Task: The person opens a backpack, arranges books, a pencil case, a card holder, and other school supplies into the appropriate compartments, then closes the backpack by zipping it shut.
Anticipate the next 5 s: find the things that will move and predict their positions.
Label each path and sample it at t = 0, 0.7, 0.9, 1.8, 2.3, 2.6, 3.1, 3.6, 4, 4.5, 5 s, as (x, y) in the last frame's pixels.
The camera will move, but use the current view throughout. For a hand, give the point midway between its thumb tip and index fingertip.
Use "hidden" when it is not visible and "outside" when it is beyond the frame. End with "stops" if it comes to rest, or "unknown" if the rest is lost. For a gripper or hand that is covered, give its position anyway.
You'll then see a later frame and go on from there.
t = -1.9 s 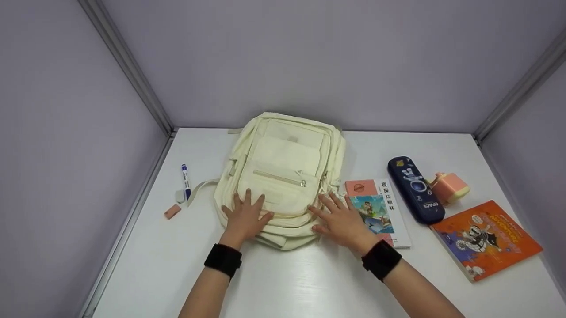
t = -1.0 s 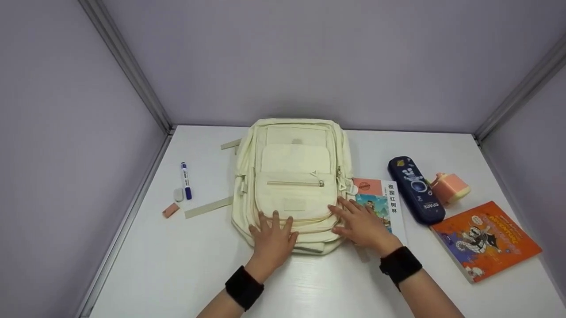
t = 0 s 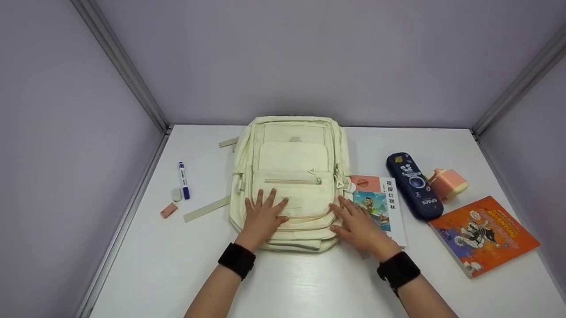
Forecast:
left hand: (289, 207) (291, 214) (293, 221) unknown
right hand: (332, 213) (356, 203) (355, 201) (351, 191) (340, 182) (337, 179) (336, 179) (346, 194) (344, 215) (343, 196) (345, 199)

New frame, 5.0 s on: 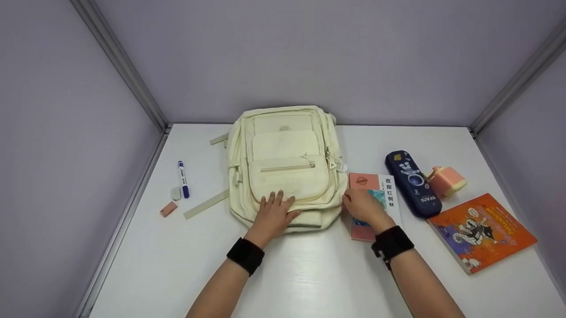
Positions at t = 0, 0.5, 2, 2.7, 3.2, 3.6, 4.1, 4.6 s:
left hand: (298, 203) (297, 202) (323, 222) (319, 222) (314, 226) (304, 225) (285, 225) (264, 224)
right hand: (344, 197) (334, 215) (323, 229) (323, 211) (323, 215) (325, 209) (330, 205) (334, 207)

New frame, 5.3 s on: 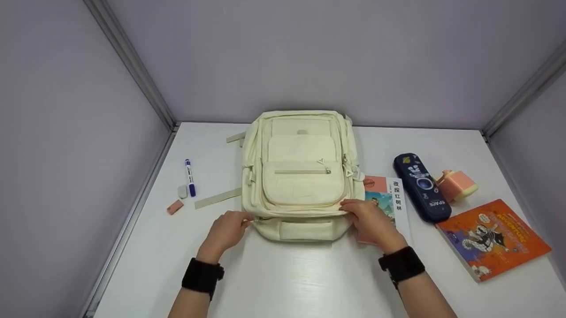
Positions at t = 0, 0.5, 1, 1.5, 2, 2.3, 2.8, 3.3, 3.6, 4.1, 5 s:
cream backpack: (302, 175) (302, 175) (303, 176) (303, 175) (303, 176) (304, 177) (304, 176) (303, 176) (294, 176) (282, 176) (284, 178)
left hand: (253, 221) (260, 222) (260, 220) (242, 207) (240, 191) (241, 184) (242, 177) (303, 214) (302, 217) (302, 213) (276, 169)
right hand: (341, 211) (297, 218) (303, 211) (306, 213) (308, 218) (308, 220) (323, 217) (341, 213) (336, 209) (335, 199) (396, 233)

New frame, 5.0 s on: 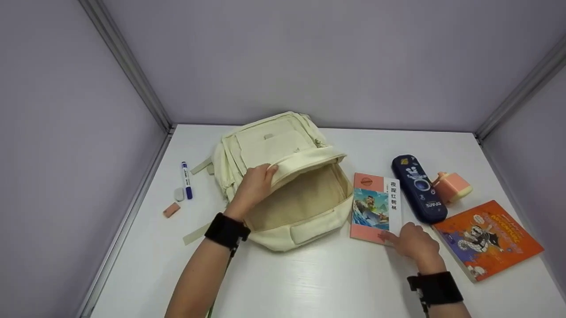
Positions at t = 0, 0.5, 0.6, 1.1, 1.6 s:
pink and white book: (376, 209) (376, 208) (376, 208) (378, 207) (391, 195)
left hand: (274, 172) (264, 162) (264, 161) (262, 158) (263, 152)
right hand: (393, 235) (388, 235) (388, 234) (392, 229) (418, 200)

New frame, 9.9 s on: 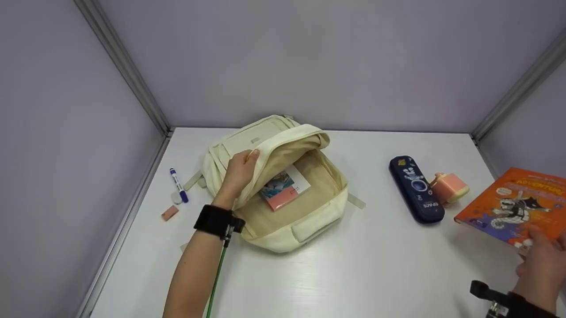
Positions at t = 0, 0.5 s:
orange book: (473, 212) (443, 185)

